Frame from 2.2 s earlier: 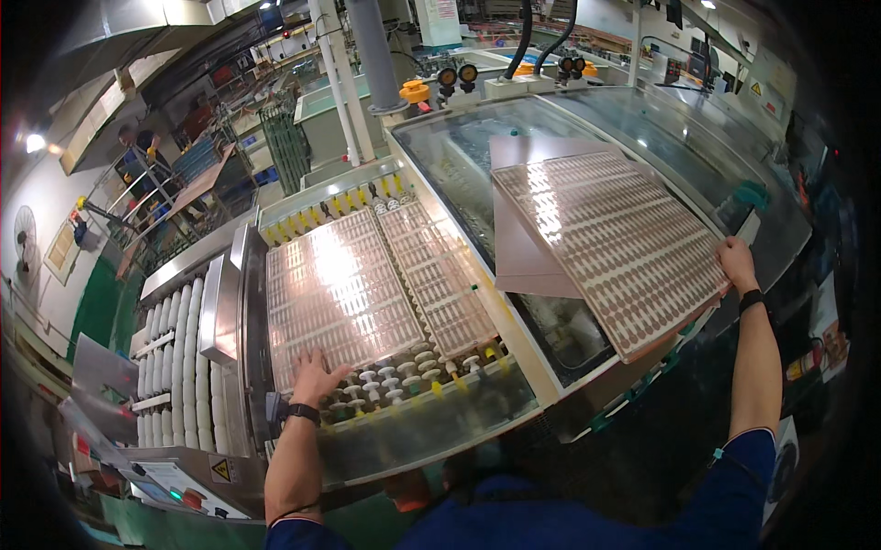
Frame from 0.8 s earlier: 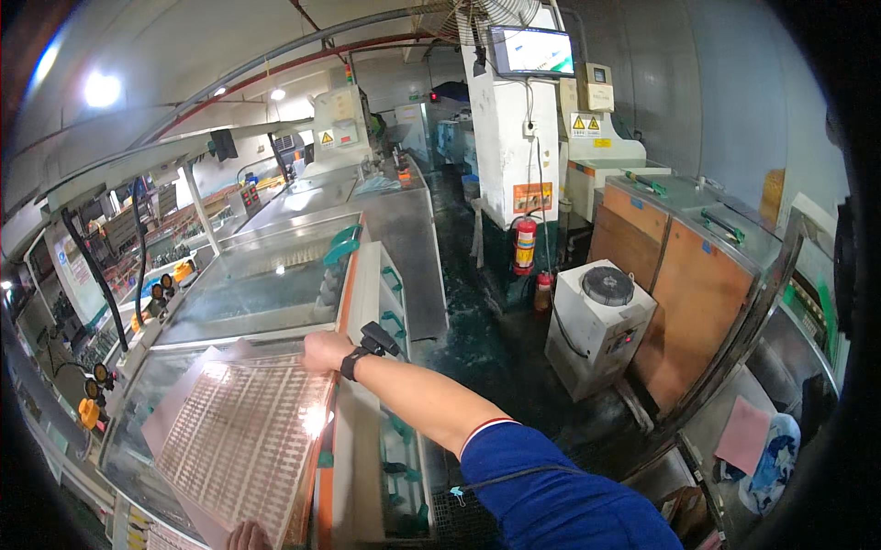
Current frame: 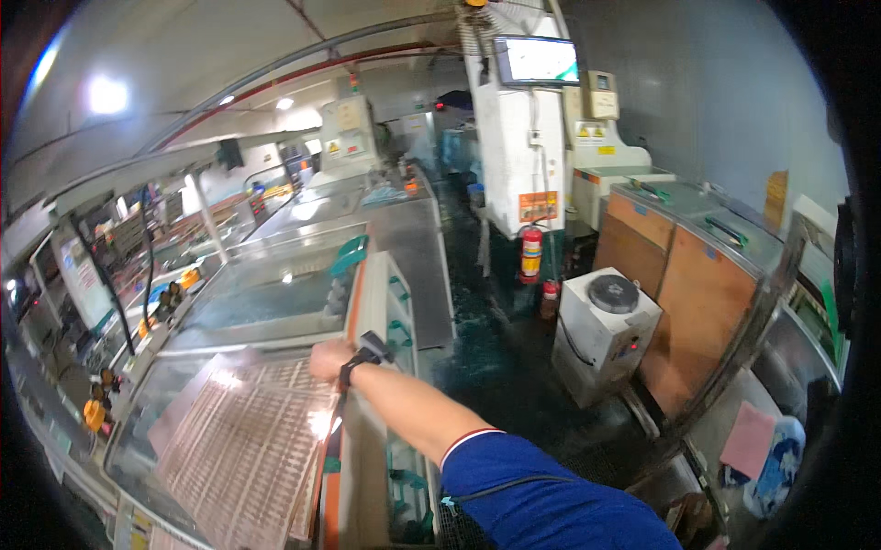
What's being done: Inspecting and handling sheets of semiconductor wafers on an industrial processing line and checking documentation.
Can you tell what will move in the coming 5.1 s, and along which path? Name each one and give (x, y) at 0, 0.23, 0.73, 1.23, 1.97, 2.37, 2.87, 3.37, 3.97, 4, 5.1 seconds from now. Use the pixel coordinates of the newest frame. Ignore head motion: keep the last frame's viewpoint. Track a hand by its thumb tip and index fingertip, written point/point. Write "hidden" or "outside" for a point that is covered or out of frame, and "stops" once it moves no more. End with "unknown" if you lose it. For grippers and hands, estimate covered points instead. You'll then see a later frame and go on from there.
patterned copper panel: (245, 447) (255, 454) (274, 456) (275, 444) (243, 469) (254, 443) (255, 438) (257, 466) (253, 480) (251, 483) outside
right hand: (325, 363)/(330, 363) (348, 353)/(353, 353) (358, 345)/(359, 342) (367, 332)/(371, 329) (325, 372)/(330, 373) (339, 354)/(343, 354) (340, 356)/(343, 356) (348, 359)/(353, 363) (357, 339)/(365, 341) (356, 337)/(365, 339) (348, 330)/(358, 330)

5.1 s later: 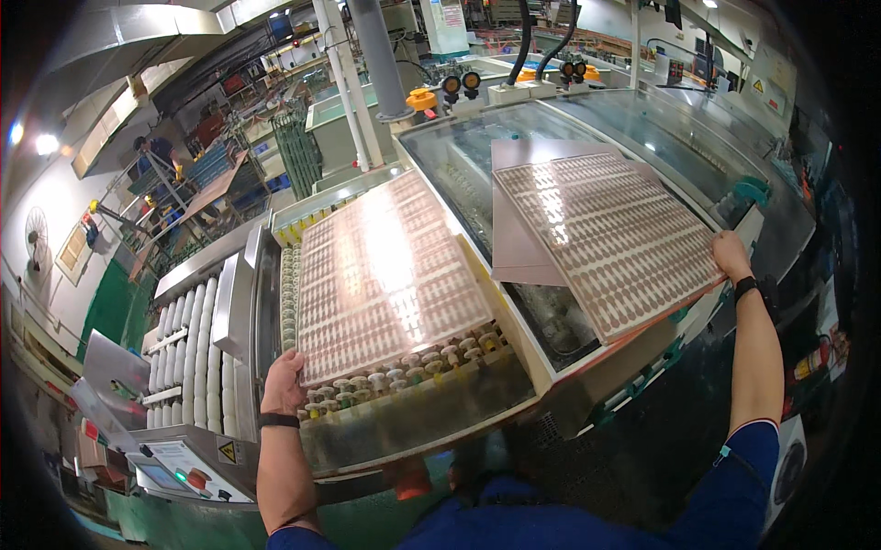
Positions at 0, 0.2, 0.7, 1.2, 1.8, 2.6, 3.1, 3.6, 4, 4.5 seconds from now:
patterned copper panel: (383, 282) (367, 304) (358, 306) (341, 315) (351, 308) (368, 294) (428, 281) stops
patterned copper panel: (606, 236) (606, 236) (606, 236) (606, 236) (606, 236) (606, 236) (606, 236) (616, 244) (620, 248) (595, 251)
left hand: (302, 355)/(308, 346) (301, 371)/(306, 366) (299, 367)/(299, 369) (283, 379)/(286, 377) (319, 353)/(305, 340) (395, 356)/(364, 330) (542, 318)/(529, 290) (596, 306)/(597, 299) (564, 309)/(569, 307) (514, 302)/(518, 302)
right hand: (716, 238)/(718, 246) (716, 247)/(718, 253) (717, 252)/(717, 254) (715, 243)/(716, 250) (711, 246)/(712, 249) (713, 240)/(712, 248) (696, 250)/(705, 254) (705, 238)/(713, 255) (724, 255)/(726, 259) (706, 250)/(706, 252)

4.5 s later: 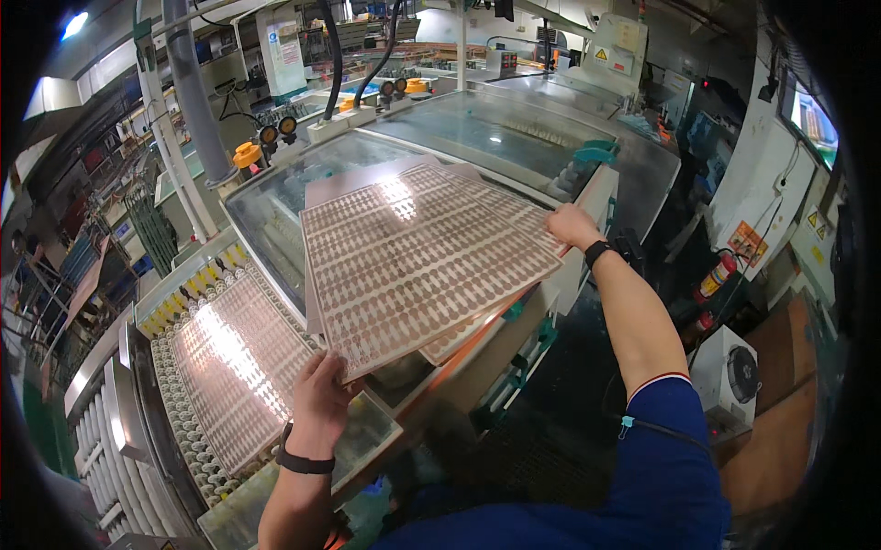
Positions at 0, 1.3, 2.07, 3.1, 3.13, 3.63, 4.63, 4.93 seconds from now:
patterned copper panel: (241, 371) (252, 360) (244, 353) stops
patterned copper panel: (420, 268) (428, 253) (420, 258) (422, 259) (421, 258) (405, 263) (274, 324) (199, 372)
left hand: (335, 354)/(340, 353) (271, 430)/(239, 418) (336, 355)/(346, 348) (357, 370)/(365, 364) (356, 370)/(364, 363) (333, 366)/(335, 361) (201, 429)/(197, 413) (175, 460)/(172, 449)

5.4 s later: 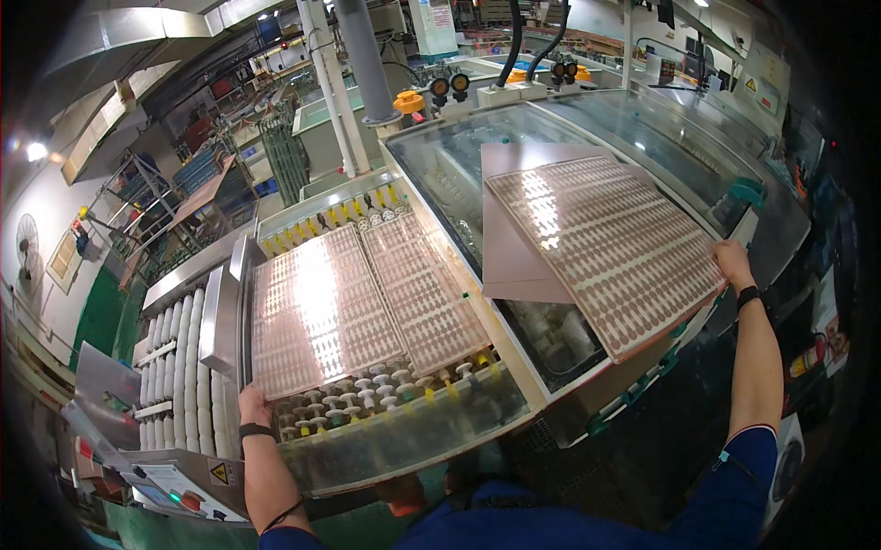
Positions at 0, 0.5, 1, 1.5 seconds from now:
patterned copper panel: (319, 313) (320, 305) (342, 308) (342, 308)
left hand: (261, 381)/(265, 374) (319, 374)/(299, 366) (433, 347)/(414, 316) (535, 340)/(549, 326)
right hand: (716, 256)/(717, 260) (711, 246)/(713, 255) (707, 261)/(709, 259) (696, 240)/(702, 248)

